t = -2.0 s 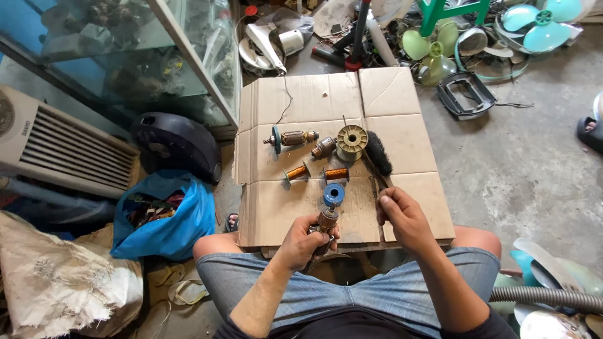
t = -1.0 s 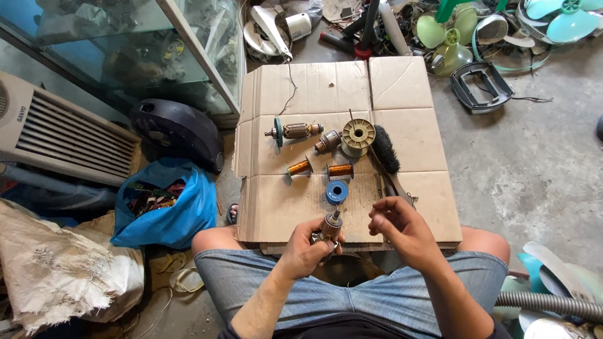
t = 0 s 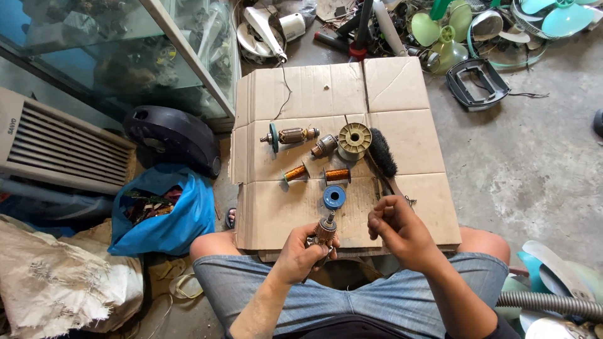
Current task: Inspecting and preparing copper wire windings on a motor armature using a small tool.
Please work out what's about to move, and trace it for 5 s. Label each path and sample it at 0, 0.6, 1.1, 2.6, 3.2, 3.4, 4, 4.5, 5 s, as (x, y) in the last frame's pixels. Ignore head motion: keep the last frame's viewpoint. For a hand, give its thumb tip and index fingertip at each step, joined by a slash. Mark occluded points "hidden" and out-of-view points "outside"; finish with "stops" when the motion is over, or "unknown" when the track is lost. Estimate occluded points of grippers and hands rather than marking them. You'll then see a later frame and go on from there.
motor armature with copper commutator and long shaft: (323, 235) (323, 236) (320, 234) (310, 241) (328, 235) (327, 235) (332, 234) (336, 236) (329, 234)
left hand: (326, 249)/(337, 245) (326, 248)/(336, 243) (325, 244)/(333, 241) (313, 244)/(326, 238) (334, 234)/(338, 230) (333, 236)/(338, 232) (339, 232)/(344, 226) (327, 236)/(344, 221) (324, 230)/(338, 221)
right hand: (373, 221)/(376, 214) (372, 220)/(373, 219) (369, 217)/(375, 206) (386, 200)/(385, 206) (342, 228)/(338, 207) (342, 229)/(340, 207) (343, 224)/(347, 228) (352, 222)/(358, 225) (348, 230)/(357, 235)

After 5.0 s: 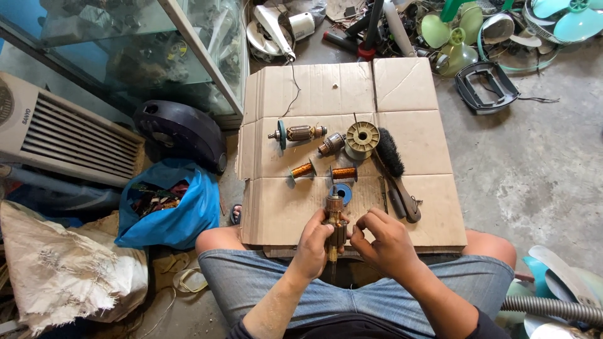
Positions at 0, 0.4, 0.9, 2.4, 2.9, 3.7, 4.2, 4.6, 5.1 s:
motor armature with copper commutator and long shaft: (334, 230) (339, 228) (340, 227) (331, 218) (337, 224) (341, 225) (338, 227) (334, 230) (332, 226)
left hand: (330, 227)/(345, 218) (341, 227)/(348, 221) (343, 232)/(350, 227) (322, 204)/(334, 207) (334, 213)/(342, 213) (338, 223)/(348, 213) (335, 223)/(344, 213) (330, 218)/(338, 206) (326, 212)/(334, 208)
right hand: (354, 227)/(363, 232) (353, 221)/(359, 230) (351, 223)/(356, 234) (342, 240)/(341, 237) (347, 243)/(348, 240) (349, 225)/(351, 223) (349, 223)/(353, 222) (348, 229)/(349, 228) (345, 237)/(348, 236)

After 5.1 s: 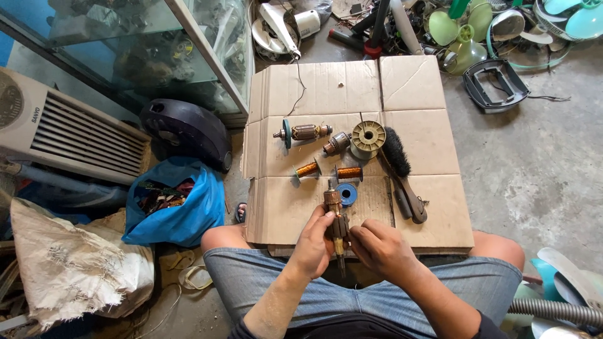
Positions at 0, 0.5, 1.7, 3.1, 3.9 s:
left hand: (331, 212)/(340, 208) (335, 210)/(341, 200) (350, 224)/(354, 211) (329, 206)/(337, 205) (343, 221)/(348, 205)
right hand: (351, 237)/(353, 237) (352, 238)/(352, 236) (358, 220)/(357, 218) (347, 240)/(344, 233) (353, 223)/(351, 221)

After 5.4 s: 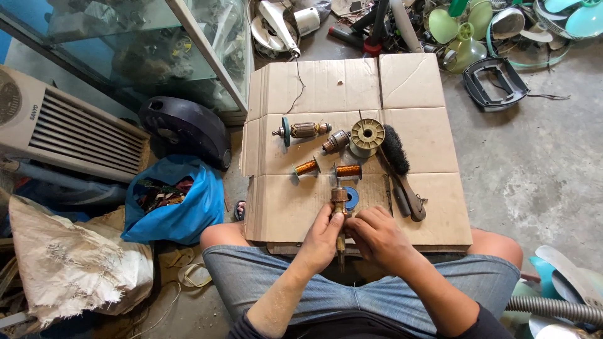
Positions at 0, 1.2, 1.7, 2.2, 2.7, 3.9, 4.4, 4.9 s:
motor armature with copper commutator and long shaft: (340, 223) (339, 224) (331, 228) (328, 228) (325, 226) (318, 231) (308, 219) (302, 225)
left hand: (335, 213)/(341, 210) (341, 223)/(346, 222) (335, 219)/(339, 215) (330, 217)/(334, 214) (326, 215)/(329, 212) (323, 225)/(329, 221) (312, 216)/(317, 213) (304, 218)/(309, 213)
right hand: (349, 228)/(346, 227) (351, 221)/(347, 223) (361, 224)/(355, 204) (346, 221)/(339, 211) (342, 221)/(345, 218) (349, 183)/(346, 182) (350, 235)/(358, 237) (386, 182)/(387, 177)

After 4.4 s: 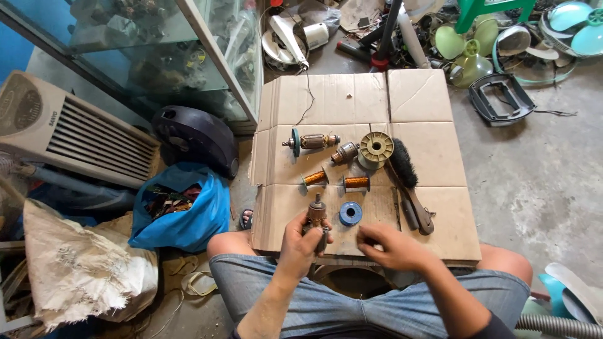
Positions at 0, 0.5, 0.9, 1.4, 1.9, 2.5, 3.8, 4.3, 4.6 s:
motor armature with copper commutator and long shaft: (318, 229) (311, 235) (327, 236) (333, 235) (336, 235) (345, 234) (346, 236) (344, 228) (348, 235)
left hand: (322, 226)/(326, 223) (314, 228)/(318, 224) (330, 230)/(334, 226) (337, 229)/(344, 227) (338, 222)/(342, 221) (342, 224)/(346, 225) (343, 227)/(349, 225) (336, 217)/(343, 217) (345, 226)/(350, 227)
right hand: (358, 247)/(366, 249) (395, 195)/(395, 189) (386, 209)/(379, 196) (352, 239)/(351, 238) (351, 246)/(352, 243) (352, 259)/(353, 253) (359, 238)/(357, 234) (355, 249)/(353, 245) (356, 244)/(355, 242)

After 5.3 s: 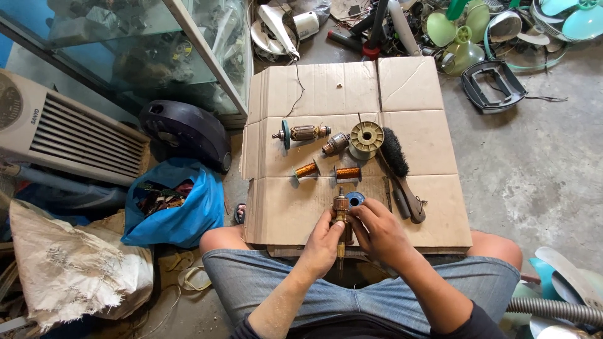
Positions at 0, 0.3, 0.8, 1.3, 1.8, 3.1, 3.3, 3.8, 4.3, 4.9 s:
motor armature with copper commutator and long shaft: (342, 228) (338, 226) (335, 218) (338, 221) (341, 224) (335, 217) (339, 221) (334, 212) (341, 221) (338, 223)
left hand: (343, 222)/(349, 214) (336, 218)/(342, 212) (327, 207)/(334, 206) (328, 211)/(334, 210) (336, 214)/(344, 207) (323, 207)/(330, 204) (335, 211)/(340, 209) (326, 202)/(330, 201) (335, 211)/(343, 207) (339, 216)/(339, 200)
right hand: (350, 215)/(350, 215) (349, 221)/(349, 222) (348, 235)/(344, 228) (349, 223)/(344, 220) (349, 213)/(347, 212) (345, 224)/(343, 225) (346, 220)/(346, 221) (342, 231)/(339, 231) (346, 218)/(348, 219) (348, 212)/(350, 213)

